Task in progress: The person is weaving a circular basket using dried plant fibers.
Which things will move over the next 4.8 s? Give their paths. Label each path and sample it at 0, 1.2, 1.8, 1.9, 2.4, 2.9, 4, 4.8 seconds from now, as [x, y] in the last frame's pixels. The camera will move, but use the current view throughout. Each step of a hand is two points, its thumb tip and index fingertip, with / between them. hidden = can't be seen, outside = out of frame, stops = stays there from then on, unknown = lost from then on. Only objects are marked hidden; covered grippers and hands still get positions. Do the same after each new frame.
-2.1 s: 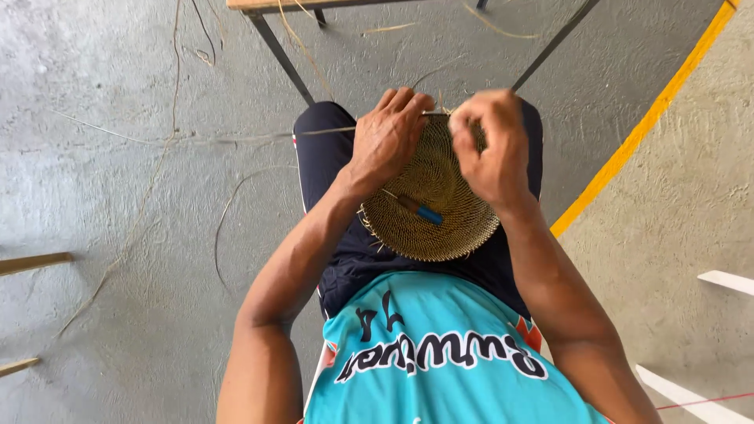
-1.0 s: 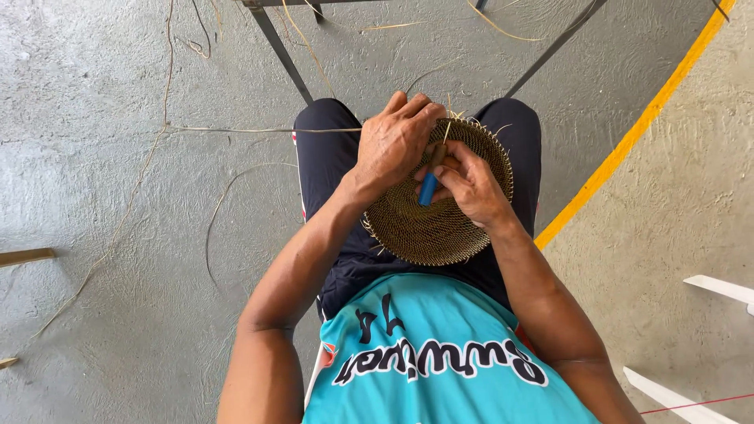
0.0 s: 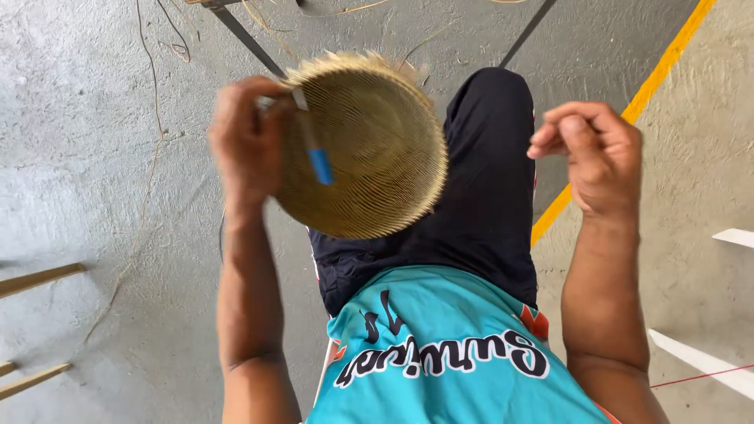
round woven basket: [356, 150] [401, 158] [365, 115] stops
thin dried fiber strand: hidden [419, 235] [412, 209] [412, 215] [406, 217] [405, 211] [413, 209] [412, 215]
small dark metal scraper: hidden hidden hidden hidden hidden outside [437, 208] [425, 213]
left hand: [278, 100]/[275, 90] [400, 103]/[399, 93] [409, 219]/[409, 217] [407, 225]/[409, 225] [399, 231]/[405, 230] [398, 224]/[402, 225] [407, 223]/[407, 226] [413, 229]/[409, 217]
right hand: [565, 121]/[547, 119] [413, 264]/[406, 265] [415, 261]/[412, 244] [433, 200]/[427, 182] unknown

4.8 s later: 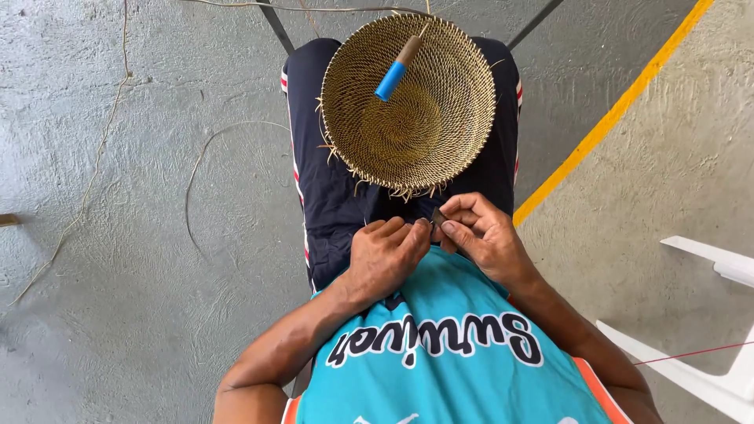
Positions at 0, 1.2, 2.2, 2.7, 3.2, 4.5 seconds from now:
thin dried fiber strand: [426, 221] [448, 233] [455, 232] [446, 243] [435, 225] [383, 225]
small dark metal scraper: [438, 219] [461, 220] [482, 213] [461, 235] [444, 226] hidden
left hand: [425, 235]/[424, 224] [434, 238]/[435, 246] [432, 245]/[431, 252] [431, 251]/[429, 258] [432, 231]/[428, 232] [355, 244]/[366, 221]
right hand: [447, 225]/[444, 211] [470, 227]/[464, 214] [489, 220]/[485, 206] [472, 239]/[465, 228] [451, 239]/[445, 217] outside

